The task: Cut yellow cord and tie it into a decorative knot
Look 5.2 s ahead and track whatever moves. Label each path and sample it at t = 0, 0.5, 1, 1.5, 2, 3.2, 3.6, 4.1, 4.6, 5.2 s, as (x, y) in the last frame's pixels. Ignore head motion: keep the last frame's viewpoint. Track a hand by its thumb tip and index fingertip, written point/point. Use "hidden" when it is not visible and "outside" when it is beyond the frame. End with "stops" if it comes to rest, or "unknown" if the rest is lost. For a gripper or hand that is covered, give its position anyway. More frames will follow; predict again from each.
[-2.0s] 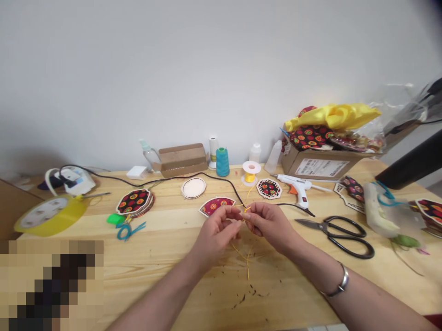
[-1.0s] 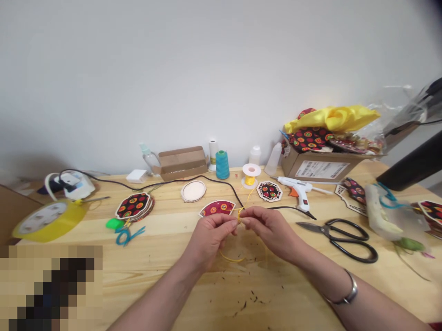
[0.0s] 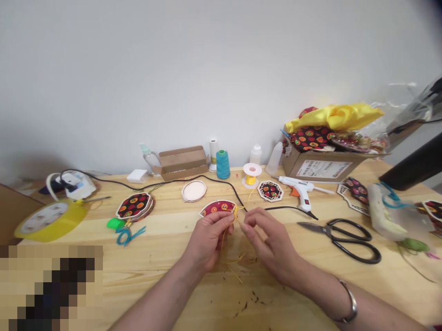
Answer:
yellow cord: (236, 213) (244, 217) (246, 219) (244, 218) (248, 212) (246, 220) (246, 219) (246, 220) (245, 220) (238, 216)
left hand: (236, 215)/(234, 218) (244, 223)/(244, 228) (244, 226)/(245, 232) (243, 224)/(243, 233) (239, 221)/(240, 226) (244, 226)/(246, 230) (244, 226)/(247, 229) (245, 226)/(247, 229) (244, 227)/(245, 230) (238, 216)/(236, 220)
right hand: (244, 228)/(244, 235) (241, 219)/(245, 223) (242, 219)/(248, 224) (242, 222)/(248, 225) (250, 213)/(252, 220) (242, 222)/(249, 228) (242, 223)/(249, 228) (242, 222)/(249, 228) (242, 223)/(247, 227) (245, 219)/(250, 228)

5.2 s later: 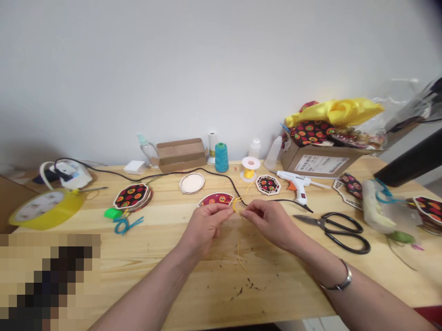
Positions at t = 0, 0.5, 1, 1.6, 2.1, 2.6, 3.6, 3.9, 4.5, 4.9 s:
yellow cord: (235, 208) (234, 211) (233, 208) (241, 208) (242, 209) stops
left hand: (235, 208)/(233, 211) (235, 209)/(235, 210) (232, 205)/(232, 208) (236, 212)/(239, 210) (239, 214)/(241, 214) (239, 212)/(241, 214) (240, 214)/(243, 214) (241, 216)/(245, 216) (240, 213)/(240, 220) (243, 220)/(245, 224)
right hand: (242, 211)/(246, 219) (235, 234)/(234, 242) (236, 237)/(236, 240) (239, 212)/(240, 214) (241, 207)/(246, 211) (241, 208)/(244, 212) (240, 210)/(243, 215) (239, 212)/(245, 217) (244, 208)/(249, 215) (243, 206)/(247, 213)

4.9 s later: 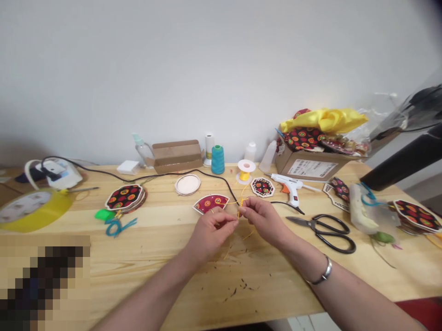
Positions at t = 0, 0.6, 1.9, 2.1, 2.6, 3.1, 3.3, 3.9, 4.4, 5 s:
yellow cord: (240, 211) (237, 208) (235, 210) (230, 207) (227, 209) (228, 205) (232, 204) (238, 208) stops
left hand: (238, 221)/(239, 225) (234, 219)/(232, 215) (235, 217)/(235, 219) (231, 212)/(230, 215) (229, 208)/(228, 212) (229, 208)/(228, 211) (231, 210)/(230, 211) (236, 215)/(238, 219) (236, 215)/(237, 219) (235, 215)/(235, 221)
right hand: (238, 208)/(242, 214) (235, 213)/(241, 219) (234, 211)/(238, 220) (236, 210)/(238, 221) (233, 236)/(232, 243) (231, 247)/(236, 248) (240, 208)/(240, 218) stops

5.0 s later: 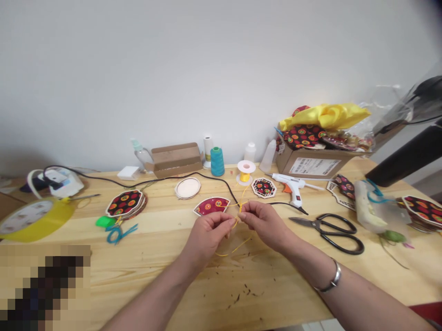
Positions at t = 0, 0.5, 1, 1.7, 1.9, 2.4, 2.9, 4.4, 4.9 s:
left hand: (236, 219)/(236, 225) (239, 230)/(241, 234) (237, 224)/(234, 225) (239, 222)/(239, 225) (238, 225)/(238, 226) (238, 223)/(238, 225) (232, 215)/(232, 217) (239, 221)/(240, 224) (240, 223)/(241, 226)

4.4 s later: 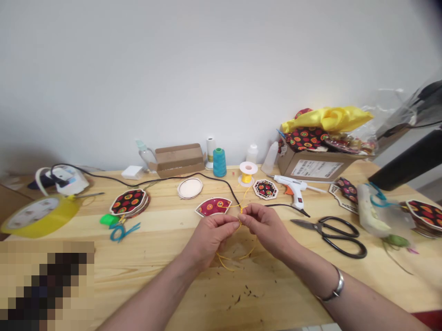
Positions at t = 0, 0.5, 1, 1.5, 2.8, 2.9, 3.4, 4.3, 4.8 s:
yellow cord: (241, 213) (242, 213) (238, 213) (240, 212) (239, 213) (238, 213) (239, 212) (230, 216) (232, 211)
left hand: (241, 222)/(241, 224) (242, 223)/(242, 226) (240, 220)/(242, 223) (239, 221)/(241, 226) (241, 223)/(244, 223) (239, 222)/(243, 225) (239, 222)/(241, 226) (231, 212)/(232, 216) (234, 215)/(232, 216)
right hand: (238, 215)/(243, 221) (239, 215)/(245, 221) (237, 217)/(239, 220) (241, 215)/(243, 223) (239, 218)/(242, 224) (239, 218)/(241, 223) (237, 218)/(243, 223) (234, 240)/(236, 245) (239, 224)/(240, 231)

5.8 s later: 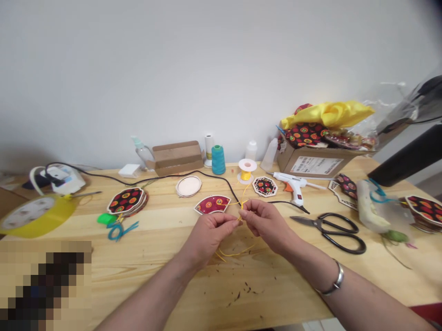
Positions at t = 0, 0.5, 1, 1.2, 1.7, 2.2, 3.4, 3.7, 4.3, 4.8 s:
yellow cord: (242, 210) (240, 210) (242, 207) (243, 209) (243, 207) (240, 210) (240, 211) (239, 212) (234, 209) (230, 212)
left hand: (241, 220)/(242, 226) (238, 219)/(242, 223) (234, 217)/(233, 225) (238, 225)/(239, 228) (243, 235)/(242, 240) (238, 222)/(242, 220) (239, 222)/(239, 225) (239, 223)/(240, 224) (233, 215)/(233, 217) (232, 212)/(232, 214)
right hand: (238, 210)/(245, 217) (237, 216)/(241, 220) (244, 209)/(248, 216) (246, 207)/(248, 215) (240, 209)/(247, 216) (239, 216)/(244, 222) (235, 217)/(243, 224) (236, 217)/(243, 224) (241, 213)/(246, 225) (237, 243)/(230, 245)

